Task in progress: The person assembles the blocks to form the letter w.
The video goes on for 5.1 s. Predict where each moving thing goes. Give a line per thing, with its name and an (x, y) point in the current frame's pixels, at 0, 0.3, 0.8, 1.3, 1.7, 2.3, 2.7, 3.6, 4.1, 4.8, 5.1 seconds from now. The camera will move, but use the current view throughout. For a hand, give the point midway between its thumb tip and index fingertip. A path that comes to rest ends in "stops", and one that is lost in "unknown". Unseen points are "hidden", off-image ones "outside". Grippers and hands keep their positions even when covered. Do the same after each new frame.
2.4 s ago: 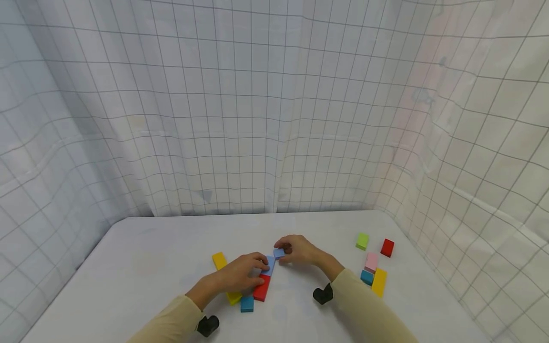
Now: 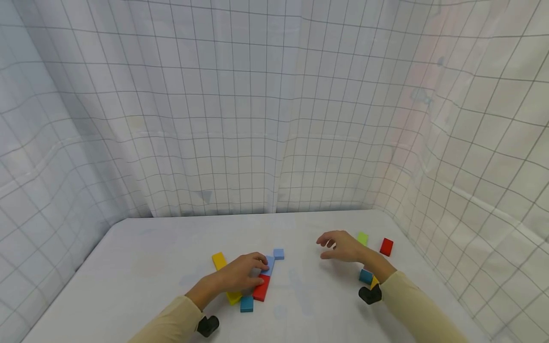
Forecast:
pink rectangular block: (371, 261) (371, 261) (371, 261) (371, 261) (371, 261) (370, 260) (370, 258) (328, 255) (316, 258) (295, 267) (292, 267)
right hand: (310, 249) (321, 251) (338, 256) (354, 261) (359, 261) (360, 261) (359, 257) (319, 255) (306, 258) (285, 265) (282, 267)

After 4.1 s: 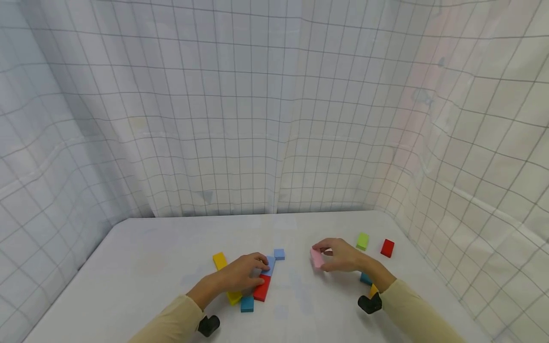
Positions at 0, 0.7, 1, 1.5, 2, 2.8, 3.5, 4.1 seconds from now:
pink rectangular block: (317, 258) (296, 267) stops
right hand: (307, 258) (286, 265) (283, 267) (285, 267) (285, 265) (294, 255) (325, 235) (343, 238)

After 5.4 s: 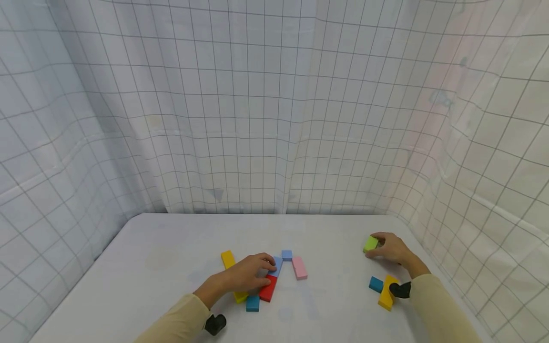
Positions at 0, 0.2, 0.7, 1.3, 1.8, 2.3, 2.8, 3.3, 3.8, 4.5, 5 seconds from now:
lime green rectangular block: (371, 245) (367, 244) (342, 248) (323, 259) (316, 277) (311, 291) (309, 292) (306, 291) stops
right hand: (359, 245) (354, 245) (330, 247) (313, 259) (305, 276) (300, 290) (301, 294) (299, 292) stops

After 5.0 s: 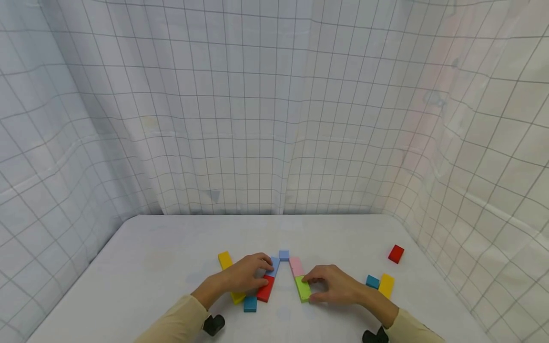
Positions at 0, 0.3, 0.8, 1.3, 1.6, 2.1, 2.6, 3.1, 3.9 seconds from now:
teal square block: (372, 282) (372, 282) (372, 282) (372, 282) (372, 282) (372, 282) (363, 277) (346, 281) (324, 302)
left hand: (263, 278) (263, 277) (268, 275) (292, 275) (294, 279) stops
right hand: (296, 290) (296, 289) (305, 280) (337, 269) (353, 270) (361, 282) (351, 277) (334, 280) (312, 303)

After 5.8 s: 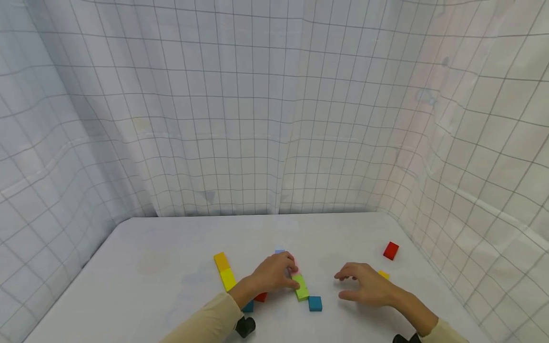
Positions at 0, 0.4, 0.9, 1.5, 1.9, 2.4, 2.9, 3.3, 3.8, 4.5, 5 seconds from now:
long yellow block: (383, 275) (383, 275) (383, 275) (379, 285) (378, 284) (350, 280) (332, 279) (325, 281) stops
right hand: (327, 287) (344, 279) (364, 281) (368, 284) (365, 284) (340, 278) (322, 277) (314, 280) (316, 280) (318, 281) (325, 273)

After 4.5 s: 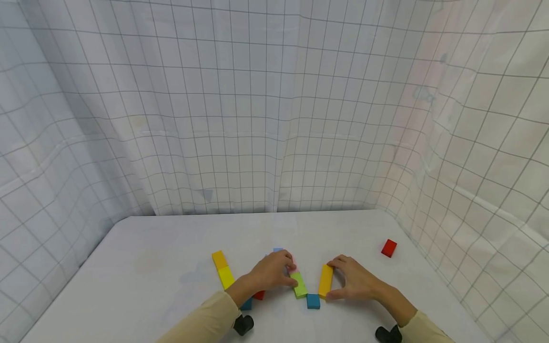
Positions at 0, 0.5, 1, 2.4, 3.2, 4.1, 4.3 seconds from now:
red rectangular block: (389, 248) (389, 248) (389, 248) (388, 247) (380, 246) (365, 246) (362, 246)
right hand: (316, 279) (323, 271) (341, 253) (381, 248) (372, 247) (355, 247) (353, 247)

